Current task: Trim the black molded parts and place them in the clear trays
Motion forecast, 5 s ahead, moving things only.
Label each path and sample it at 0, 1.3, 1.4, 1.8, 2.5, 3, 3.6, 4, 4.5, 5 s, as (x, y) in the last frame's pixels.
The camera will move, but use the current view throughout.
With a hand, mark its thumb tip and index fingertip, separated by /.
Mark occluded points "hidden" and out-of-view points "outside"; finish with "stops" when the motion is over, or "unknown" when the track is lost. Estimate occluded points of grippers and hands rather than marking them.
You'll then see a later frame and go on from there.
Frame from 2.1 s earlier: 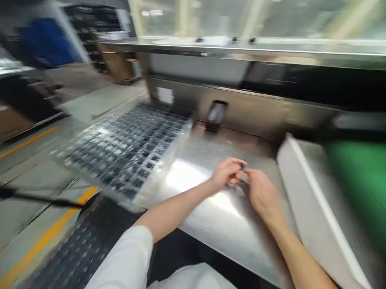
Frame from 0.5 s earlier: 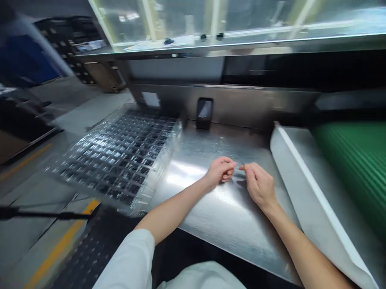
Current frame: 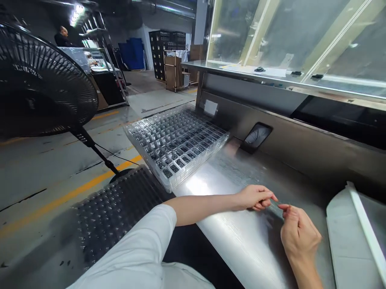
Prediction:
slim metal trimming knife: (279, 206) (264, 203) (263, 202) (263, 202) (261, 201) (261, 201) (261, 201) (260, 203) (264, 198) (262, 198)
left hand: (279, 193)/(274, 200) (179, 137)/(182, 139) (189, 129)/(191, 131) (203, 125)/(206, 125) (201, 128)/(201, 128) (202, 130)/(201, 129) (201, 121)/(202, 121) (204, 122)/(205, 123) (258, 192)/(284, 201) outside
right hand: (291, 208)/(277, 207) (268, 204)/(262, 205) (265, 203)/(260, 206) (264, 204)/(259, 207) (263, 204)/(259, 209) (264, 203)/(259, 210) (264, 203)/(259, 210) (264, 201)/(258, 208) (264, 199)/(264, 199) (268, 200)/(265, 199)

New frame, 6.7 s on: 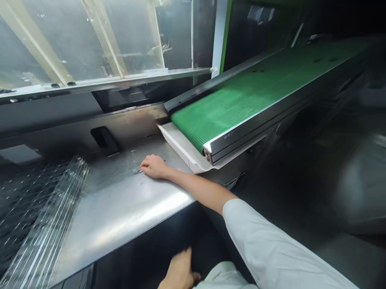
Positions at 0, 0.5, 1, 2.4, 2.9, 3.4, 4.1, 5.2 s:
slim metal trimming knife: (139, 171) (141, 168) (143, 169) (157, 182) stops
small black molded part: hidden hidden hidden hidden (304, 92) (264, 105) hidden hidden
small black molded part: hidden hidden hidden hidden (260, 102) (260, 102) hidden (177, 177)
right hand: (141, 168)/(141, 169) (144, 164)/(144, 166) (141, 165)/(144, 167) (183, 221)/(177, 222) (274, 150)/(270, 147) (258, 108)/(258, 107) (262, 103)/(261, 101) (293, 128)/(294, 126)

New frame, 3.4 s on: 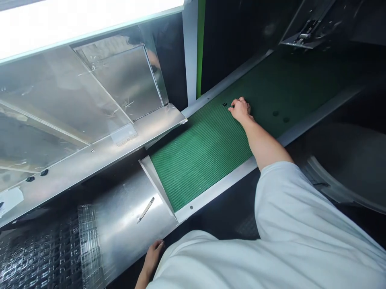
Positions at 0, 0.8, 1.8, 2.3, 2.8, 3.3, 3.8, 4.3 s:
small black molded part: (232, 105) hidden hidden hidden hidden (127, 227) stops
small black molded part: (225, 104) hidden (136, 217) (135, 218) stops
small black molded part: (276, 113) (276, 113) (276, 113) (224, 157) (177, 197) (134, 234) (134, 231) (122, 239)
left hand: (166, 244)/(164, 248) (137, 214)/(136, 209) (139, 210)/(137, 214) (137, 226)/(138, 231) (129, 230)/(129, 231) (106, 256)/(107, 244) outside outside
right hand: (229, 109)/(230, 107) (217, 113)/(216, 110) (279, 122)/(279, 120) unknown

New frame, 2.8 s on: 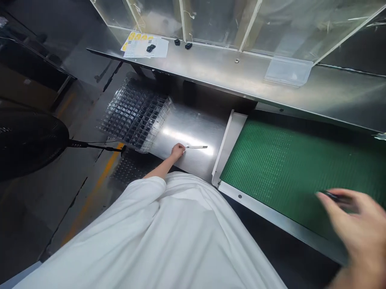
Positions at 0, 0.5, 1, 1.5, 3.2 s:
small black molded part: (246, 179) (187, 154) (186, 152) (174, 146) (165, 148)
blue plastic stool: hidden hidden (132, 196) (130, 209) (110, 250)
left hand: (185, 148)/(184, 149) (165, 145)/(170, 140) (143, 171)/(144, 172) (143, 195)/(143, 197) (129, 218)/(132, 219)

